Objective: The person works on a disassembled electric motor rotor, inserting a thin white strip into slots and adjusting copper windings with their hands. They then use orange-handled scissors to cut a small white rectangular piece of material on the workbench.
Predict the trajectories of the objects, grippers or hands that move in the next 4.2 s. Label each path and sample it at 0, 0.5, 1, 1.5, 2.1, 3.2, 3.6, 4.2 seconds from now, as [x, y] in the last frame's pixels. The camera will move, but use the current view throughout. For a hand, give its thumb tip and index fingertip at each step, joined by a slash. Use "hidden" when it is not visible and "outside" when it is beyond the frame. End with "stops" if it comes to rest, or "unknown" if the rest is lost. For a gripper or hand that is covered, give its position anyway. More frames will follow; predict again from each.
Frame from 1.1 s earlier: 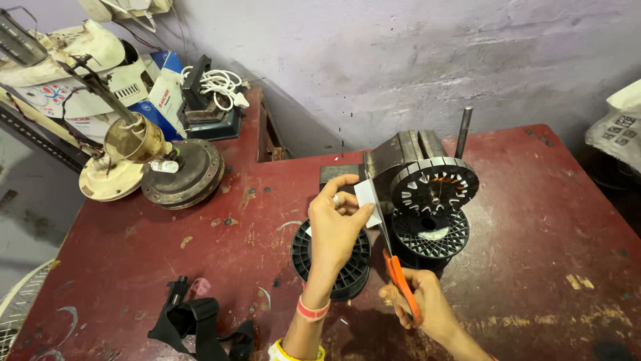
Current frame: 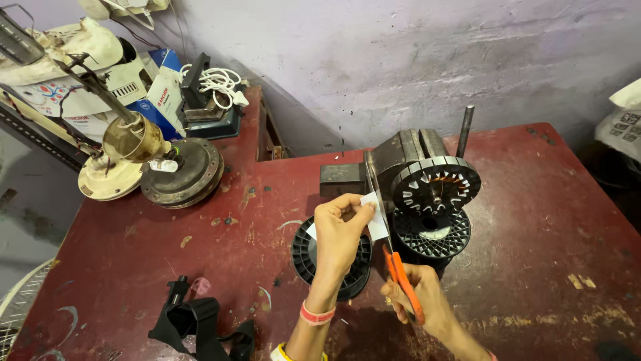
small white rectangular strip: [375, 216] [381, 229] [379, 230] [373, 231] [366, 222] [364, 224] [365, 225] [368, 215]
left hand: [373, 205]/[375, 206] [379, 216]/[382, 219] [378, 218]/[380, 223] [374, 220]/[373, 220] [377, 223]/[380, 224] [376, 228]/[379, 229] [373, 229]/[378, 230] [368, 215]/[370, 213]

